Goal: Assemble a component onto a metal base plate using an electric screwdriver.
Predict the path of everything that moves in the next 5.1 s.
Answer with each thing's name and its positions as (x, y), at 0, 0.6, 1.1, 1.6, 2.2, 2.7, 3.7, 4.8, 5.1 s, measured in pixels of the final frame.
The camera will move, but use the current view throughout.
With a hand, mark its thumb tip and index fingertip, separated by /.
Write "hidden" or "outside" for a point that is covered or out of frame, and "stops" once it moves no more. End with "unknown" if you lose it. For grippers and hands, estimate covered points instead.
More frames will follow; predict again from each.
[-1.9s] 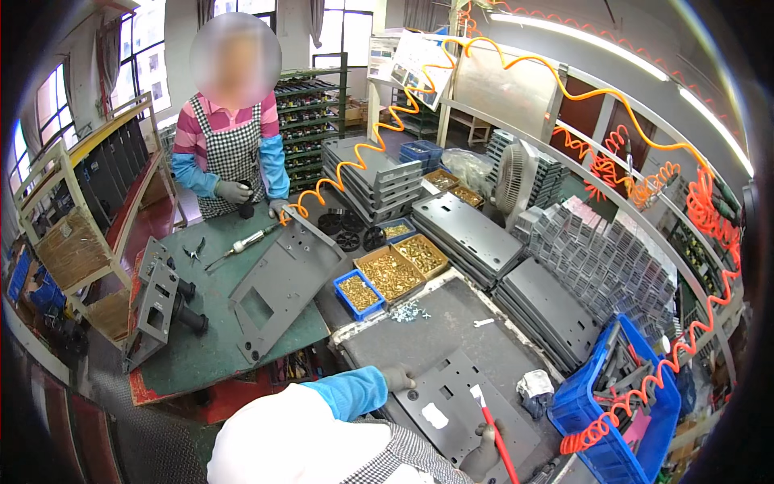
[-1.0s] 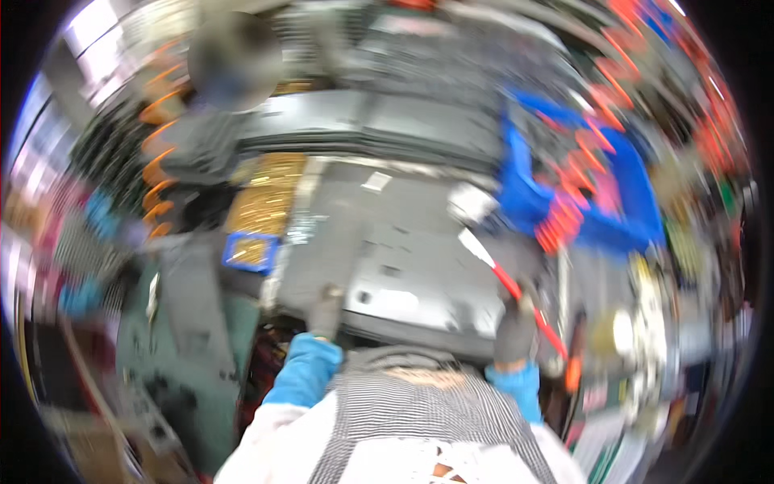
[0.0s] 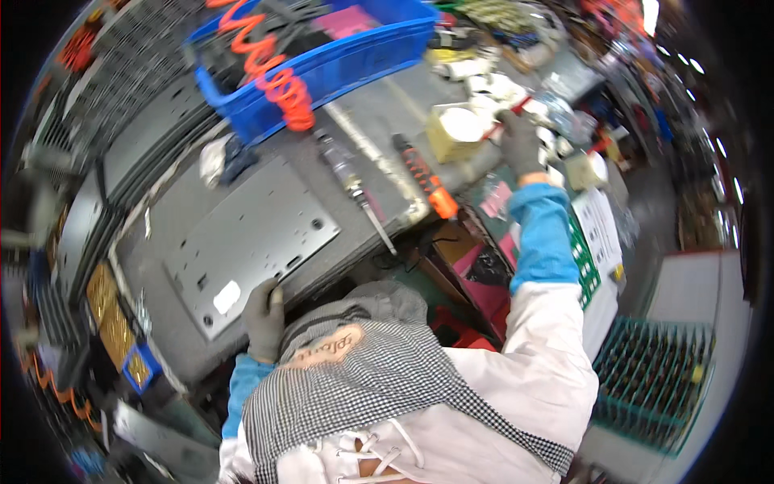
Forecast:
red-handled glue brush: (514, 111) (501, 130) stops
left hand: (277, 292)/(273, 283) (261, 297)/(256, 287) (188, 311)/(182, 304) (145, 346)/(145, 350) (139, 347)/(139, 349) (143, 349)/(141, 349) stops
right hand: (505, 127)/(500, 116) (390, 145)/(401, 120) (247, 265)/(235, 253) (250, 281)/(242, 271) (225, 290)/(216, 283) (227, 293)/(219, 287) (228, 302)/(222, 294) stops

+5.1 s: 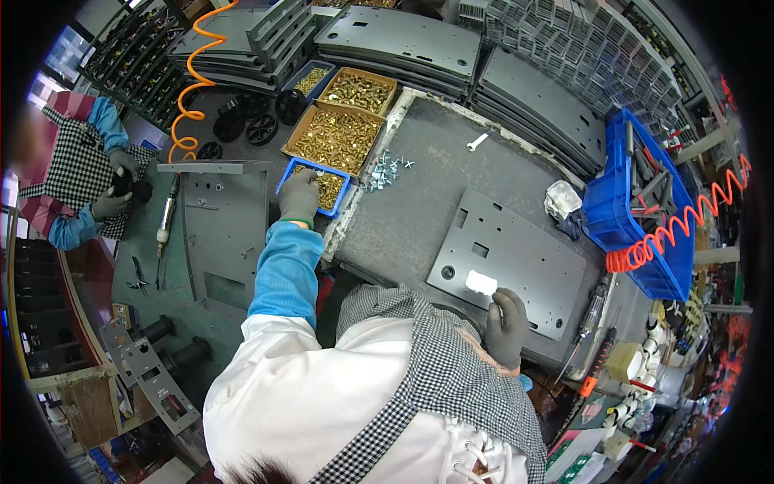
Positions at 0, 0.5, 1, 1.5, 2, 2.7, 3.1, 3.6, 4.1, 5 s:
right hand: (495, 308)/(498, 298) (494, 309)/(497, 299) (498, 310)/(501, 300) (493, 313)/(496, 305) (493, 308)/(496, 298) (509, 318)/(511, 317) (512, 319)/(514, 317) (539, 317)/(538, 315) (533, 322)/(534, 320) (537, 332)/(543, 327)

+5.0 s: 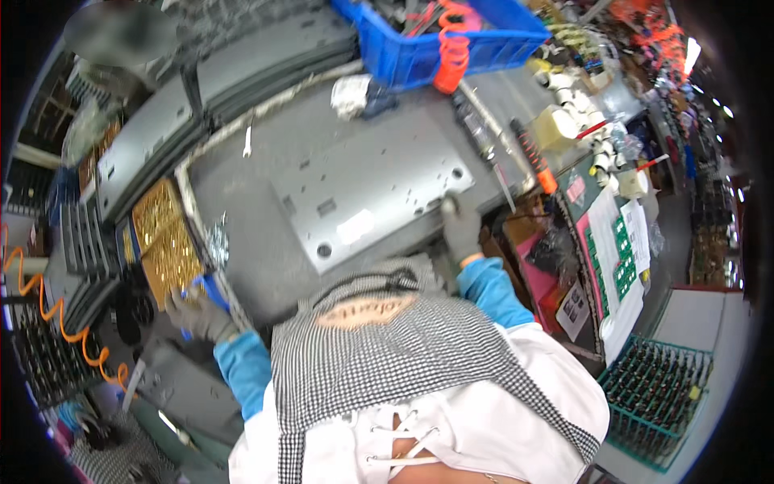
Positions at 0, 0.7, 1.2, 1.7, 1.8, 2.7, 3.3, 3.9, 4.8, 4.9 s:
left hand: (190, 288)/(173, 289) (302, 246)/(296, 245) (291, 243)/(284, 241) (294, 259)/(285, 256) (298, 262)/(288, 259) (288, 273)/(280, 271) (267, 278)/(256, 277) (207, 365)/(186, 378) (193, 374)/(187, 378) (194, 372)/(188, 377)
right hand: (446, 203)/(448, 194) (472, 188)/(475, 174) (465, 188)/(467, 174) (472, 181)/(470, 172) (471, 176)/(469, 168) (464, 172)/(465, 164) stops

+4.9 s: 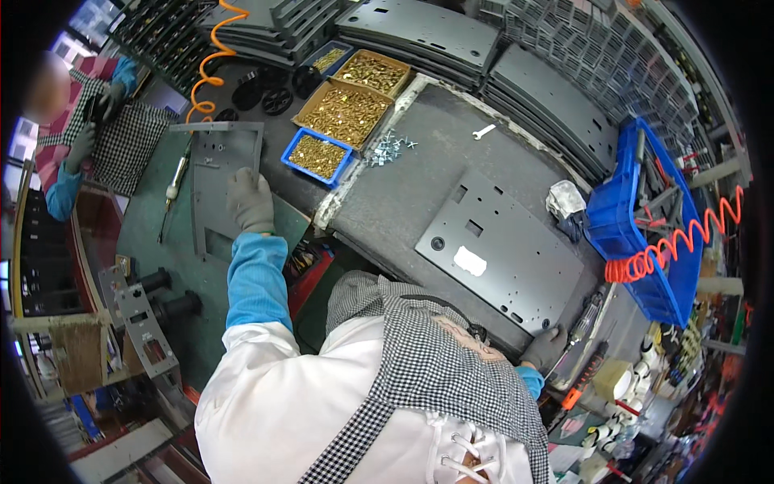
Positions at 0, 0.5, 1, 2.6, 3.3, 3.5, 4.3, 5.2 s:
left hand: (260, 177)/(252, 173) (283, 179)/(265, 168) (382, 209)/(377, 192) (430, 226)/(431, 216) (430, 224)/(431, 213) (430, 223)/(431, 213) (428, 222)/(427, 209) (418, 195)/(407, 188)
right hand: (557, 331)/(563, 327) (555, 332)/(561, 328) (557, 332)/(563, 328) (545, 336)/(554, 330) (545, 335)/(552, 330) (545, 335)/(553, 331) (543, 336)/(550, 332) (566, 423)/(565, 424)

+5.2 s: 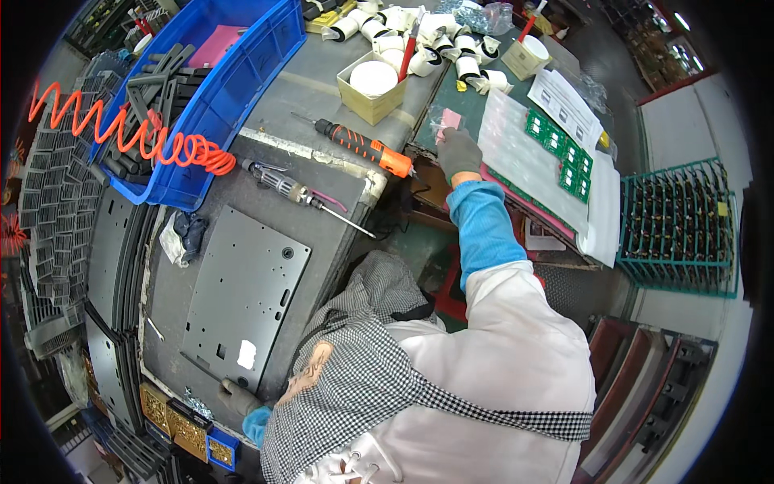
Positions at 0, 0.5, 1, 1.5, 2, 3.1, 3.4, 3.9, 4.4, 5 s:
pink rectangular pad: (450, 120) (448, 119) (447, 119) (358, 205) (230, 349) (248, 338) (251, 352) stops
left hand: (222, 381)/(223, 382) (224, 382)/(224, 384) (224, 381)/(224, 384) (230, 384)/(227, 384) (224, 382)/(220, 381) (239, 388)/(221, 382) (269, 376)/(239, 362) (274, 370)/(247, 353) stops
right hand: (442, 139)/(446, 137) (451, 138)/(452, 131) (456, 140)/(452, 131) (461, 117)/(463, 113) (232, 340)/(227, 338) (244, 331)/(246, 328) (250, 339)/(254, 334) (249, 338)/(253, 331) (258, 295)/(260, 280) (360, 153)/(358, 141)

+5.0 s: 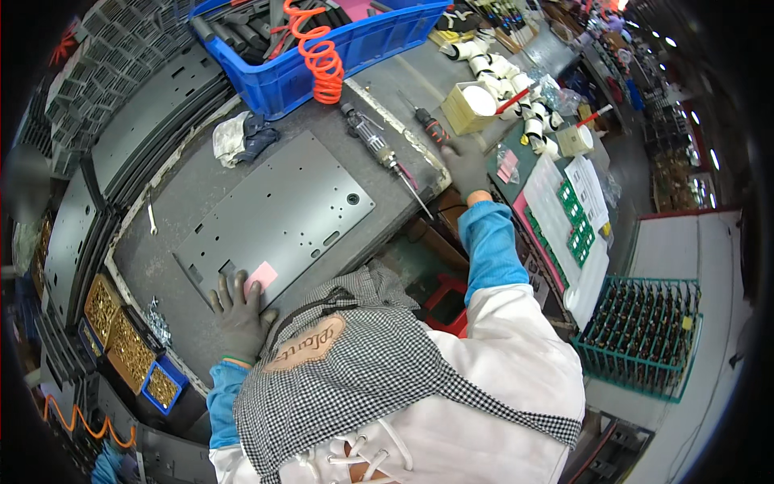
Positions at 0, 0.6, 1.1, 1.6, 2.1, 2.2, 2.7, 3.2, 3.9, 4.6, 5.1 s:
thin purple pointed tool: (408, 174) (351, 199) (276, 237) (260, 269) (261, 269) (261, 270) (257, 270) (376, 202) (347, 167) stops
small electronic component: hidden hidden hidden hidden hidden hidden hidden hidden hidden (567, 182) (588, 165)
left hand: (273, 314)/(255, 286) (255, 310)/(232, 298) (254, 307)/(238, 296) (261, 306)/(244, 292) (265, 307)/(248, 290) (265, 308)/(248, 290) (263, 307)/(237, 289) (248, 304)/(220, 292) (232, 307)/(202, 294) (235, 310)/(196, 308) (245, 274)/(212, 258)
right hand: (448, 150)/(448, 141) (412, 159)/(408, 136) (265, 253)/(264, 244) (249, 281)/(256, 272) (249, 283)/(255, 273) (250, 285)/(254, 275) (246, 288)/(257, 279) (381, 207)/(366, 199) (525, 192)/(540, 178) (554, 201)/(565, 175) (581, 183)/(606, 157)

